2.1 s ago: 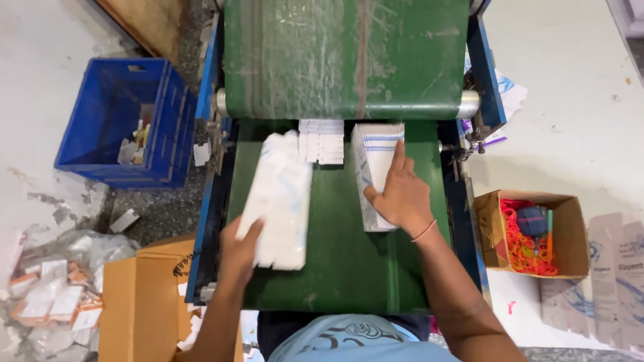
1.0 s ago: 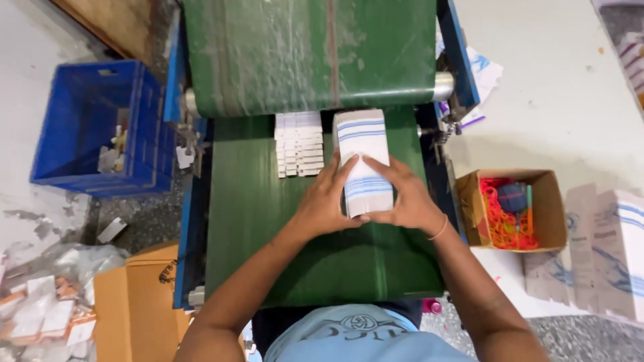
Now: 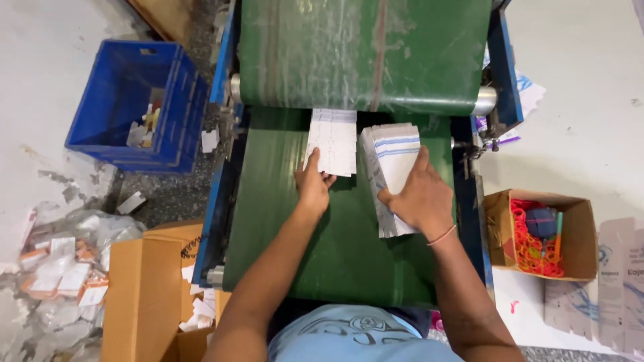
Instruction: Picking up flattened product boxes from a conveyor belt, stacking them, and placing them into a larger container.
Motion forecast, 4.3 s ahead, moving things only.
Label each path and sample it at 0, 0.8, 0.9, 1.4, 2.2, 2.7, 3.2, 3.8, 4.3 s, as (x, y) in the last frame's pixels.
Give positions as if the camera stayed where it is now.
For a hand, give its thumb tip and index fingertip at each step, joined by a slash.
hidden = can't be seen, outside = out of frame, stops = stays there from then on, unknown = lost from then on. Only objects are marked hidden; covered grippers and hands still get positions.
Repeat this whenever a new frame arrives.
stack of flattened white-and-blue Kojent boxes: (392, 177) (389, 183) (389, 187) (393, 176) (389, 170) (393, 175) (393, 186) (366, 210) (397, 203)
small bunch of flattened white boxes: (331, 146) (381, 215) (386, 212) hidden hidden hidden hidden hidden hidden
left hand: (317, 151)/(320, 156) (385, 259)/(373, 204) (385, 267)/(375, 206) (384, 260)/(376, 178) (381, 231)/(373, 158) (385, 251)/(366, 167) (386, 259)/(377, 182) (358, 215)/(348, 190) (336, 179)/(356, 189)
right hand: (381, 195)/(429, 148) (378, 207)/(417, 162) (381, 253)/(401, 183) (388, 234)/(403, 176) (387, 229)/(398, 175) (370, 188)/(424, 139) (390, 198)/(426, 148) (376, 229)/(370, 194) (402, 230)/(385, 208)

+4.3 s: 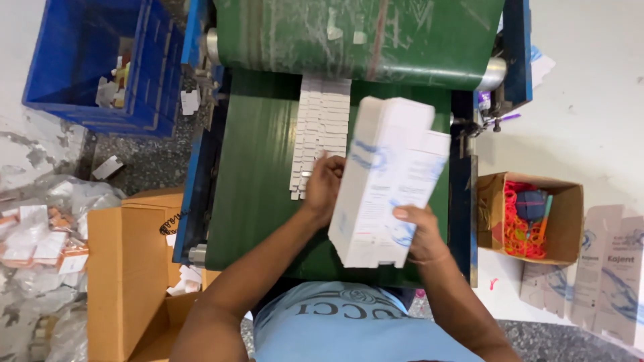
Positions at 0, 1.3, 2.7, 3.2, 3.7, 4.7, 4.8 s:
stack of flattened white-and-blue Kojent boxes: (390, 183) (452, 184) (459, 211) (519, 181) (558, 161) (564, 109) (559, 108)
stack of flattened white-and-blue Kojent boxes: (321, 136) (321, 136) (321, 136) (321, 136) (321, 136) (335, 154) (326, 165)
red rubber band: hidden hidden (403, 165) (515, 144) hidden hidden hidden
left hand: (326, 155)/(348, 166) (429, 165)/(431, 163) (395, 123)/(429, 96) (451, 232)/(460, 162) (446, 222)/(452, 205) (341, 202)/(344, 193) (305, 201)/(303, 183)
right hand: (394, 213)/(377, 187) (451, 222)/(443, 176) (464, 254)/(453, 190) (496, 201)/(468, 166) (521, 188)/(524, 157) (532, 120)/(591, 107) (469, 154)/(495, 137)

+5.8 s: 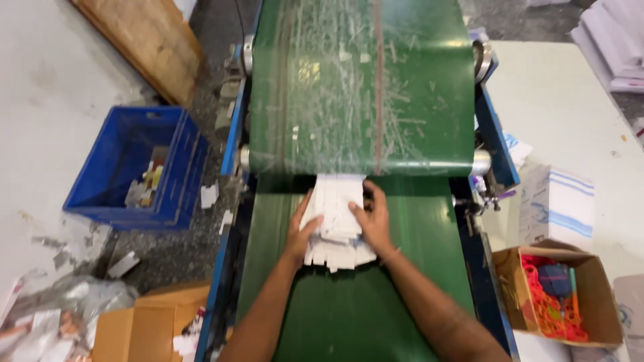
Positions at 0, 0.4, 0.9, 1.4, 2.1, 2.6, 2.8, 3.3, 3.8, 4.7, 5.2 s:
stack of flattened white-and-blue Kojent boxes: (338, 223) (339, 220) (335, 228) (336, 229) (332, 236) (331, 239) (330, 236) (334, 226) (333, 228) (331, 237) (330, 243)
left hand: (322, 218)/(314, 192) (331, 224)/(314, 193) (325, 234)/(313, 200) (319, 238)/(312, 203) (316, 251)/(309, 213) (317, 261)/(306, 220) (313, 250)/(305, 215) (328, 231)/(310, 196) (328, 240)/(309, 202) (326, 257)/(306, 216) (326, 266)/(306, 224)
right hand: (351, 205)/(366, 182) (350, 214)/(364, 189) (348, 222)/(359, 193) (348, 226)/(359, 198) (347, 238)/(358, 208) (345, 246)/(359, 216) (344, 241)/(360, 207) (344, 224)/(359, 190) (343, 231)/(357, 196) (340, 247)/(356, 210) (340, 257)/(356, 218)

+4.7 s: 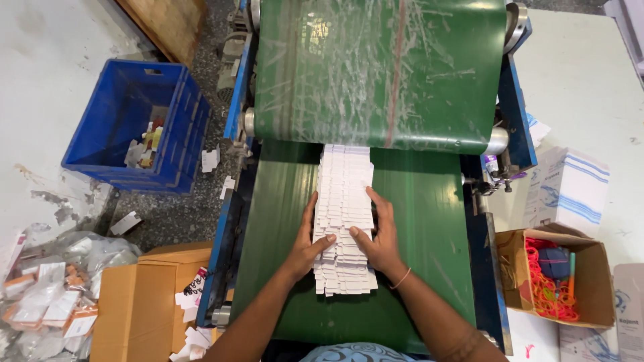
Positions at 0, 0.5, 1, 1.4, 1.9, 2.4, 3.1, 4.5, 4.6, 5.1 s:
stack of flattened white-and-blue Kojent boxes: (344, 219) (344, 225) (345, 225) (338, 230) (412, 219) (422, 211) (432, 209) (415, 213) (412, 214) (425, 223)
small bunch of flattened white boxes: hidden hidden hidden hidden (356, 175) (356, 175) (356, 175) (320, 194) (287, 201) (419, 268)
left hand: (335, 237)/(315, 194) (335, 247)/(315, 202) (334, 249)/(315, 204) (326, 253)/(314, 204) (378, 286)/(394, 221) (401, 274)/(399, 202) (420, 279)/(420, 195) (299, 202)/(297, 196) (263, 225)/(258, 220) (407, 297)/(409, 247)
right hand: (349, 228)/(369, 190) (349, 238)/(368, 199) (352, 241)/(368, 200) (349, 219)/(357, 181) (412, 265)/(450, 204) (420, 273)/(437, 215) (415, 246)/(451, 178) (402, 227)/(453, 179) (401, 231)/(451, 181) (412, 245)/(448, 204)

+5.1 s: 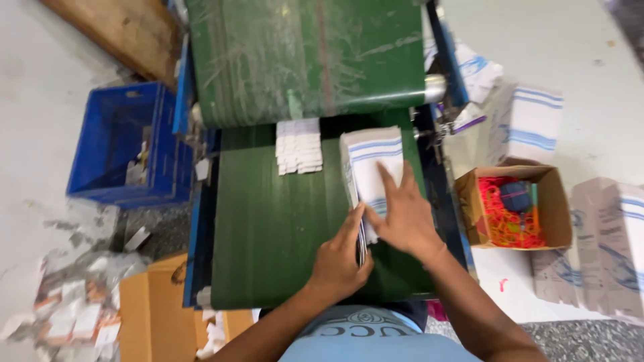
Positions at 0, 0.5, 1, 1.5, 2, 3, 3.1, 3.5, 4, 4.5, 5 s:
stack of flattened white-and-blue Kojent boxes: (374, 181) (384, 167) (380, 161) (385, 160) (384, 166) (385, 172) (387, 170) (381, 159) (394, 160) (392, 183) (399, 237)
small bunch of flattened white boxes: (299, 147) (299, 147) (299, 147) (299, 147) (309, 158) (270, 199) (342, 185) hidden hidden hidden hidden
left hand: (367, 253)/(359, 206) (376, 222)/(357, 154) (377, 219)/(364, 151) (382, 228)/(364, 162) (292, 200)/(285, 195) (259, 241)/(242, 224) (338, 228)/(331, 197) (384, 227)/(359, 155) (389, 231)/(366, 147) (388, 225)/(375, 171) (390, 235)/(376, 203)
right hand: (368, 205)/(395, 159) (382, 227)/(388, 170) (378, 217)/(383, 164) (368, 174)/(404, 115) (370, 180)/(404, 121) (368, 178)/(405, 128) (368, 180)/(407, 129) (383, 223)/(394, 160) (384, 195)/(409, 126) (396, 188)/(429, 136) (406, 258)/(395, 229)

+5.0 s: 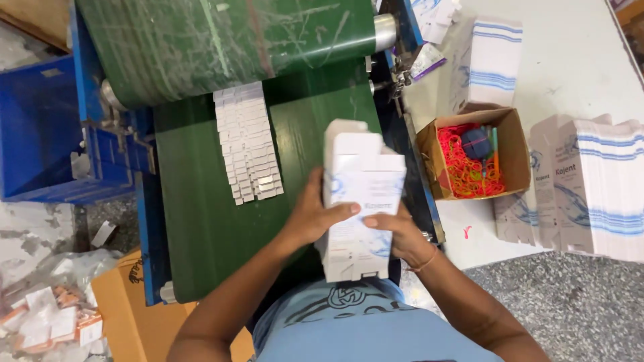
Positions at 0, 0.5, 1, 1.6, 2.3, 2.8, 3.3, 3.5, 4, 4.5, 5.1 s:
stack of flattened white-and-blue Kojent boxes: (360, 201) (474, 203) (470, 203) (443, 203) (433, 211) (434, 225) (433, 219) (438, 215) (450, 208) (470, 176) (485, 156)
thin rubber band: hidden hidden hidden hidden hidden hidden (392, 179) (414, 182) (472, 193) hidden hidden
left hand: (349, 201)/(332, 169) (484, 151)/(486, 141) (480, 143)/(482, 134) (408, 189)/(413, 167) (407, 201)/(407, 168) (404, 191)/(406, 162) (388, 184)/(386, 177) (410, 186)/(458, 130) (434, 200)/(473, 188) (416, 244)/(398, 202) (429, 243)/(429, 232)
right hand: (369, 222)/(357, 193) (482, 242)/(464, 204) (477, 232)/(457, 200) (464, 233)/(434, 197) (458, 238)/(426, 200) (468, 243)/(425, 199) (459, 254)/(437, 206) (461, 262)/(451, 192) (461, 229)/(450, 184) (481, 188)/(450, 161) (486, 175)/(468, 153)

